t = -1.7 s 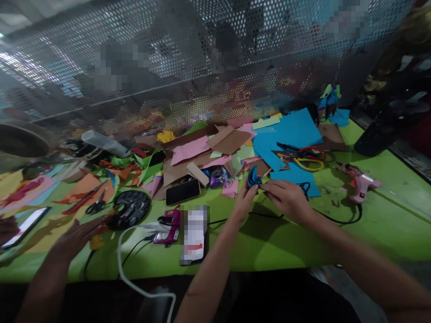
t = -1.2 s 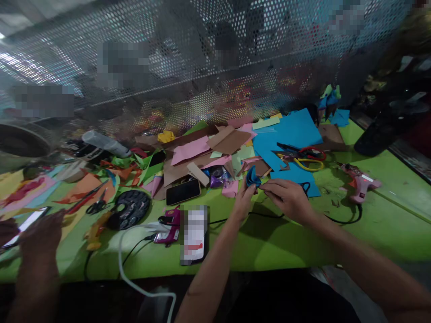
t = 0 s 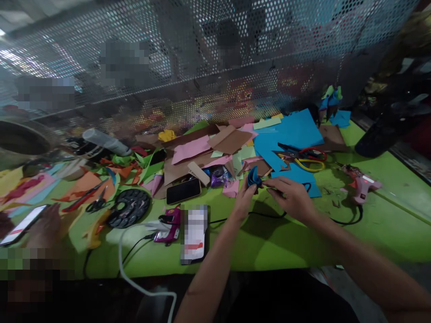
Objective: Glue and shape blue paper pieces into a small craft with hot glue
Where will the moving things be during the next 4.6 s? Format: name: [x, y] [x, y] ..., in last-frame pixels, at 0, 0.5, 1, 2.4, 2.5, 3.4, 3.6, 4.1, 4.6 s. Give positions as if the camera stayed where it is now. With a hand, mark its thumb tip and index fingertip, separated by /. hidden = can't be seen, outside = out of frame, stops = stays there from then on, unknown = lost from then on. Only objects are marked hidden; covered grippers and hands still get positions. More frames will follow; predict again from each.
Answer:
small blue paper craft: [254, 179] [253, 178] [256, 178] [257, 180] [257, 180] stops
left hand: [256, 184]/[259, 176] [256, 184]/[257, 173] [258, 186]/[259, 176] [258, 186]/[262, 178] [259, 187]/[262, 178] [260, 188]/[264, 183] [260, 189]/[264, 183] [264, 191]/[267, 182] [260, 187]/[263, 183]
right hand: [269, 189]/[262, 185] [269, 190]/[261, 185] [269, 192]/[259, 187] [268, 192]/[261, 191] [269, 192]/[262, 192] [268, 193]/[265, 194] [268, 193]/[266, 195] [268, 191]/[267, 193] [268, 194]/[265, 196]

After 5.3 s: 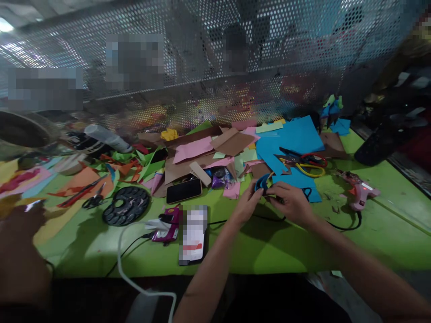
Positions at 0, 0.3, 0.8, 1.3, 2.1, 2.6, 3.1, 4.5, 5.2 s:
small blue paper craft: [261, 184] [259, 183] [261, 185] [254, 181] [251, 179] [250, 178] [252, 180] stops
light pink hot glue gun: [361, 189] [361, 189] [361, 189] [361, 189] [376, 185] [314, 187] [285, 191] [283, 195] [282, 194]
right hand: [269, 196]/[265, 197] [270, 195]/[264, 194] [272, 191]/[268, 190] [362, 187]/[362, 188] [364, 195]/[384, 186] [313, 193]/[307, 190] [285, 197]/[287, 201] [280, 201]/[274, 191] [280, 200]/[274, 192]

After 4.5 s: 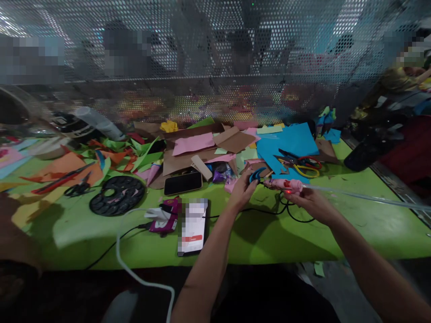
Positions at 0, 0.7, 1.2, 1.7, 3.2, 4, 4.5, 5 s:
light pink hot glue gun: [288, 187] [287, 186] [288, 187] [289, 188] hidden [356, 194] [353, 196] [353, 196]

